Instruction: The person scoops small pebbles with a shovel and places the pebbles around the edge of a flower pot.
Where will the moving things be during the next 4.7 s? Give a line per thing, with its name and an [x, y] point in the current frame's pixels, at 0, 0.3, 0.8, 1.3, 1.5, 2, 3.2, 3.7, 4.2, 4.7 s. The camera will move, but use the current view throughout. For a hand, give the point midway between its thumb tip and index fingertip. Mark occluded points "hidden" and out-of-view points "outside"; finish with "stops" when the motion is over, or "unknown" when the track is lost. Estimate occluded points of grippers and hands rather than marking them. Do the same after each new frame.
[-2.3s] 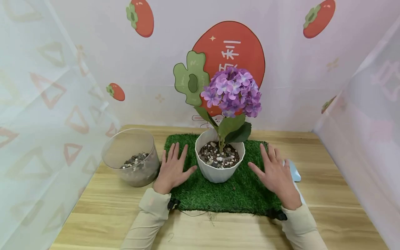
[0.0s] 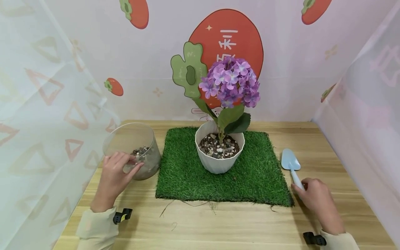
translucent plastic tub of pebbles: [133, 151] [133, 151] [133, 151] [134, 151] [135, 151] [139, 146] [181, 175] stops
small light blue shovel: [293, 172] [293, 171] [295, 171] [295, 168] [295, 168] [295, 166] [298, 164] [298, 165] [294, 162] [289, 155]
left hand: [135, 164] [135, 165] [135, 164] [133, 157] [134, 155] [135, 157] [174, 201] [176, 201] [153, 163] [162, 148]
right hand: [294, 186] [295, 186] [301, 181] [301, 176] [301, 175] [300, 173] [304, 171] [304, 171] [299, 168] [296, 162]

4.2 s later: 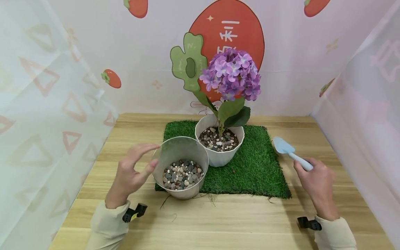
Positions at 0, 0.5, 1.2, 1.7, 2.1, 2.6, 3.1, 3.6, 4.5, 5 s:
small light blue shovel: [292, 155] [288, 149] [283, 144] [269, 137] [239, 139] [212, 148] [201, 154] [197, 162] [191, 167] [190, 167]
left hand: [154, 155] [162, 141] [167, 138] stops
right hand: [297, 161] [294, 155] [293, 151] [281, 145] [253, 145] [222, 150] [206, 154] [199, 159] [192, 167] [193, 167]

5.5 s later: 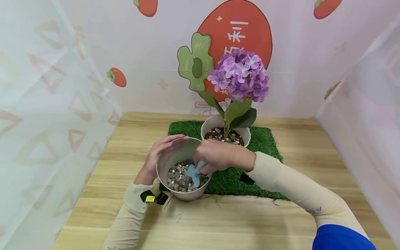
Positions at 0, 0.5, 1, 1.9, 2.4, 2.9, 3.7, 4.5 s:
small light blue shovel: [198, 169] [196, 171] [193, 175] [192, 171] [193, 170] [191, 170] [195, 163] [221, 155]
right hand: [201, 169] [199, 172] [199, 175] [195, 170] [195, 169] [194, 169] [203, 161] [231, 155]

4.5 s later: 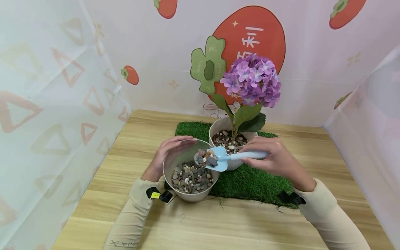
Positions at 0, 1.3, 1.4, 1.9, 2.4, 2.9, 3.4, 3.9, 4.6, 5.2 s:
small light blue shovel: [229, 157] [241, 142] [240, 143] [237, 141] [239, 144] [244, 144] [246, 143] [241, 135] [218, 150] [204, 156]
right hand: [240, 158] [247, 144] [244, 143] [240, 144] [241, 148] [245, 148] [247, 146] [248, 137] [226, 152] [208, 157]

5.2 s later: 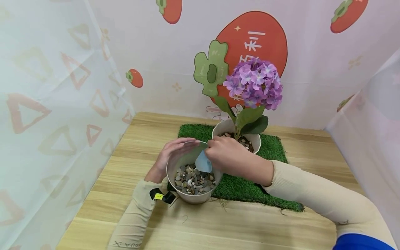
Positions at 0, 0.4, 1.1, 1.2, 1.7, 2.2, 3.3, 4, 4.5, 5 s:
small light blue shovel: [207, 157] hidden hidden hidden [202, 167] [205, 171] [200, 175] [203, 173] [204, 169] [209, 166]
right hand: [211, 158] [203, 161] [200, 166] [199, 168] [204, 170] [207, 173] [199, 175] [208, 174] [209, 168] [218, 166]

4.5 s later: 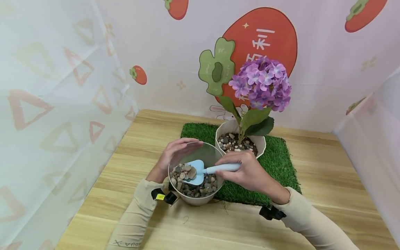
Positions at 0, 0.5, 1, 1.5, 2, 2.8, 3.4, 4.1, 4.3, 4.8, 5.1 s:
small light blue shovel: [206, 171] [212, 168] [230, 163] [249, 159] [263, 156] [276, 154] [275, 149] [260, 141] [262, 139] [264, 137] [267, 140]
right hand: [212, 170] [221, 168] [240, 165] [259, 163] [274, 161] [283, 157] [282, 149] [263, 146] [264, 141] [264, 138] [271, 143]

